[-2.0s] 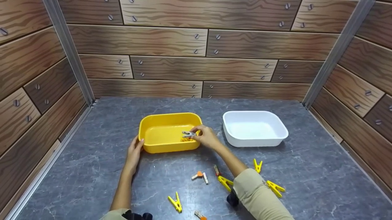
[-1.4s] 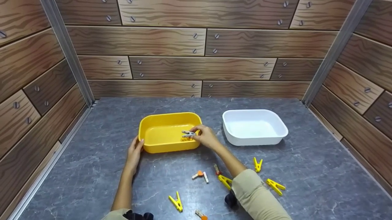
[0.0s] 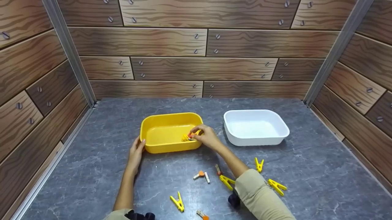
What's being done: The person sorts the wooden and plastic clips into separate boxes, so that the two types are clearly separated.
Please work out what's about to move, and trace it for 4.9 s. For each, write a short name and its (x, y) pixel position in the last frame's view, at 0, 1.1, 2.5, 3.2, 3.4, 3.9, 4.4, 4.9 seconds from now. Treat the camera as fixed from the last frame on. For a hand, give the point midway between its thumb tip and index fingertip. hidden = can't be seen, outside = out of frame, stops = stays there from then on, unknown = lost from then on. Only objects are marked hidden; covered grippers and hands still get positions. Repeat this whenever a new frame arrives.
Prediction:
yellow plastic clip: (179, 203) (179, 203) (175, 192) (174, 191) (174, 191) (174, 187) (176, 179) (178, 172)
right hand: (198, 137) (187, 177) (184, 190) (183, 191) (183, 191) (183, 187) (185, 178) (187, 172)

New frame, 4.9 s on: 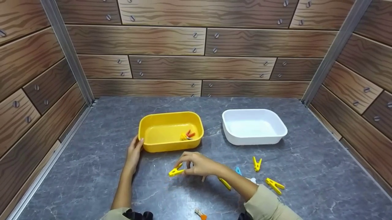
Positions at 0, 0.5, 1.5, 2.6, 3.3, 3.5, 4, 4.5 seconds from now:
yellow plastic clip: (176, 171) (179, 160) (190, 133) (191, 131) (184, 138) stops
right hand: (185, 171) (187, 161) (198, 136) (199, 135) (199, 135) (199, 135) (202, 131) (216, 138)

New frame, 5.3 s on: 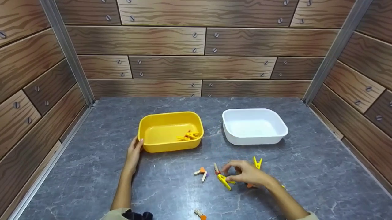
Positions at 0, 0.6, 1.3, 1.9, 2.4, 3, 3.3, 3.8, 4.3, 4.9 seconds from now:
yellow plastic clip: (225, 180) (224, 180) (225, 178) (221, 171) (216, 160) (213, 149) (211, 144) (206, 138) (199, 133) (193, 132)
right hand: (229, 176) (229, 182) (228, 180) (226, 172) (221, 162) (218, 151) (216, 147) (211, 141) (205, 136) (198, 135)

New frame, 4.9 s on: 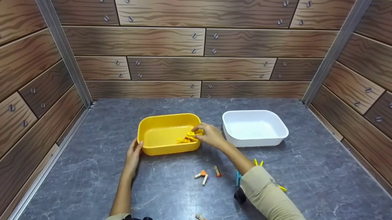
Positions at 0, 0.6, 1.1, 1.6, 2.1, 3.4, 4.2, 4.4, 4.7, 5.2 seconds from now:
right hand: (198, 137) (198, 136) (198, 137) (198, 137) (198, 137) (233, 154) (245, 173) (243, 173) (241, 172) (239, 175)

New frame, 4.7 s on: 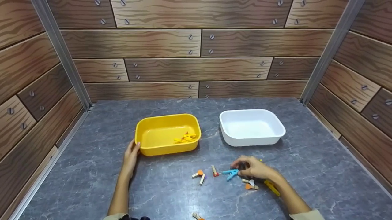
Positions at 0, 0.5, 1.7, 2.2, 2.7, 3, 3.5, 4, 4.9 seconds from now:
light blue plastic clip: (231, 174) (231, 173) (229, 167) (222, 158) (212, 152) (210, 147) (203, 139) (198, 131) (190, 133)
right hand: (239, 171) (237, 174) (236, 168) (228, 160) (220, 155) (216, 150) (211, 142) (205, 135) (197, 136)

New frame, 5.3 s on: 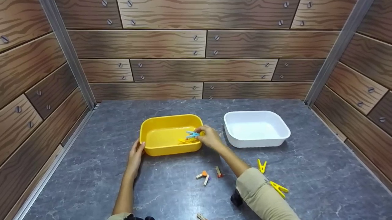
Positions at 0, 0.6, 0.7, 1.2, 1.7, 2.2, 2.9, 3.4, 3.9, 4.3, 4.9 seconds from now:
right hand: (201, 137) (201, 137) (201, 137) (201, 138) (200, 138) (201, 138) (217, 137) (245, 151) (262, 157) (265, 165) (263, 166)

